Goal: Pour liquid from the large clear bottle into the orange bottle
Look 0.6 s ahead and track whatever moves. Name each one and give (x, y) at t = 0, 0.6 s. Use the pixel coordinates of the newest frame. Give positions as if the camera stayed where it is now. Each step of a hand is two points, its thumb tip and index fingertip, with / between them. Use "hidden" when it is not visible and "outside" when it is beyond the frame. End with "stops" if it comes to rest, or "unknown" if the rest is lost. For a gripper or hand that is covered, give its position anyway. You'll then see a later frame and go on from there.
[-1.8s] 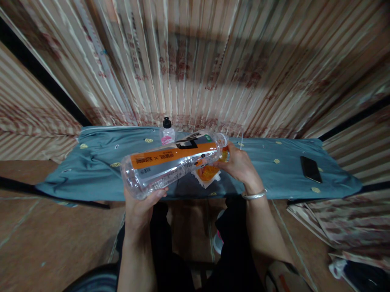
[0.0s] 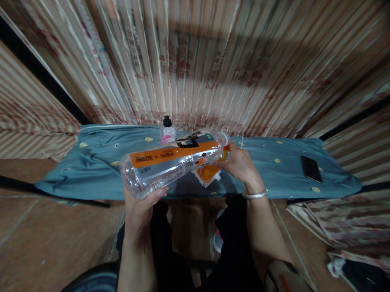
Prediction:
left hand: (167, 186)/(149, 172) (166, 186)/(146, 163)

